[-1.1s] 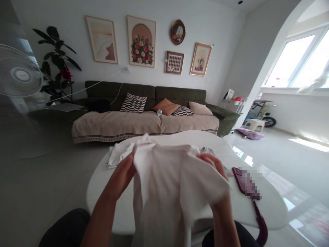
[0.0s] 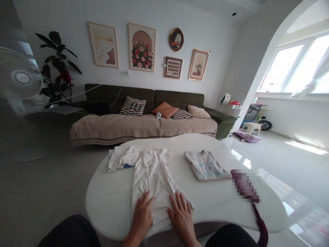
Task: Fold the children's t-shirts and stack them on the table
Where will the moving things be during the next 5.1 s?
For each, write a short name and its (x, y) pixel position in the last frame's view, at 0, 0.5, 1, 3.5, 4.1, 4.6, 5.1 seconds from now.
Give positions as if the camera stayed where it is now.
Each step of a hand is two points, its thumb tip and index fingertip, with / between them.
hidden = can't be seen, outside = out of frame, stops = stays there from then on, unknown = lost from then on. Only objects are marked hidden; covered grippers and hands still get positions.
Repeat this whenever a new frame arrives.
white t-shirt with pink print and rainbow: (154, 184) (155, 192) (158, 181) (165, 159) (164, 187) stops
left hand: (146, 214)/(154, 199) (129, 227)/(130, 223) (116, 200)/(114, 192) (129, 162)/(127, 165) (120, 226)/(130, 215) (154, 188)/(154, 180) (155, 183)/(151, 173)
right hand: (169, 210)/(170, 197) (196, 198)/(197, 202) (209, 187)/(206, 181) (210, 164)/(214, 170) (212, 211)/(210, 212) (180, 195)/(177, 189) (178, 194)/(179, 184)

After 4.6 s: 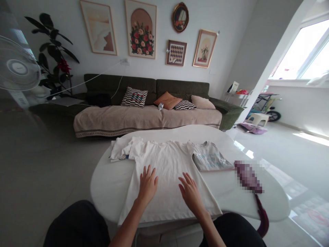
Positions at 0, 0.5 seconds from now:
left hand: (155, 178)/(156, 170) (157, 173)/(153, 163)

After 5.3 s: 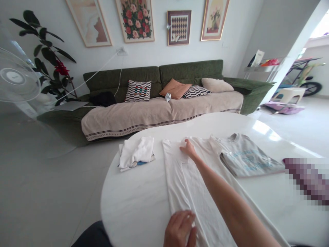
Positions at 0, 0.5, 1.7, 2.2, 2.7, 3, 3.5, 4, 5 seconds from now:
white t-shirt with pink print and rainbow: (206, 185) (205, 183) (206, 175) (204, 181) (206, 188) (211, 195) (208, 192) (207, 185) (205, 184)
left hand: (193, 225)/(194, 210) (192, 223)/(190, 198) (189, 210)/(188, 196) (195, 223)/(189, 196) outside/(194, 235) outside/(192, 246) (188, 235)/(191, 220) (190, 181)/(184, 167) (191, 180)/(184, 167)
right hand: (182, 148)/(184, 141) (180, 146)/(177, 144) (164, 138)/(163, 137) (167, 158)/(167, 151) (204, 243)/(206, 237) (196, 239)/(198, 243) (234, 238)/(228, 232) (223, 149)/(223, 147) (209, 137)/(206, 135)

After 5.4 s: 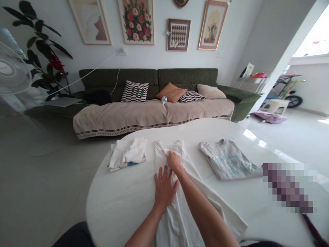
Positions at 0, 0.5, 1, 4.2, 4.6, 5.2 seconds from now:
white t-shirt with pink print and rainbow: (182, 192) (184, 195) (190, 202) (179, 189) stops
left hand: (177, 181)/(173, 169) (178, 181)/(173, 169) (186, 188)/(187, 184) (185, 149)/(182, 143) (188, 153)/(183, 146) outside/(182, 222)
right hand: (170, 156)/(169, 155) (200, 179)/(199, 170) (236, 223)/(235, 222) unknown

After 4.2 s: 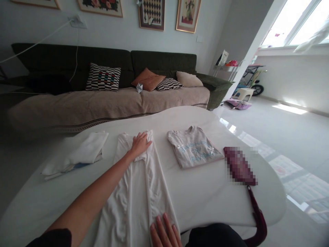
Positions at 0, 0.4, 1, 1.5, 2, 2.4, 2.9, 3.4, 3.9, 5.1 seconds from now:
white t-shirt with pink print and rainbow: (138, 187) (138, 187) (138, 187) (138, 187) (138, 187) (138, 187) (138, 187) outside (136, 222) (126, 165)
left hand: (150, 141)/(148, 135) (153, 145)/(150, 137) outside/(126, 231) outside outside outside outside outside (106, 207)/(115, 199) (66, 214)/(79, 199)

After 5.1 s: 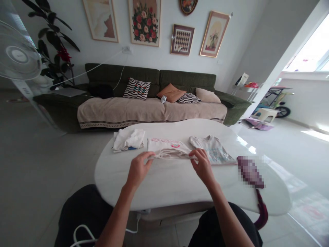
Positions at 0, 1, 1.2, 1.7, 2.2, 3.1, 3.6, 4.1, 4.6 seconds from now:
white t-shirt with pink print and rainbow: (170, 148) (164, 172) (166, 175) (169, 178) (171, 183) stops
left hand: (153, 159)/(155, 156) (167, 196)/(168, 195) (179, 199)/(179, 198) (168, 180)/(167, 171) (163, 206)/(163, 191) (163, 194)/(166, 182) (163, 193)/(163, 178) (163, 184)/(161, 175) (158, 156)/(155, 159)
right hand: (194, 160)/(189, 158) (181, 190)/(178, 194) (185, 188)/(182, 187) (189, 181)/(187, 172) (188, 170)/(181, 166) (170, 158)/(169, 159) (167, 154)/(166, 155) (189, 168)/(192, 160) (192, 170)/(191, 171)

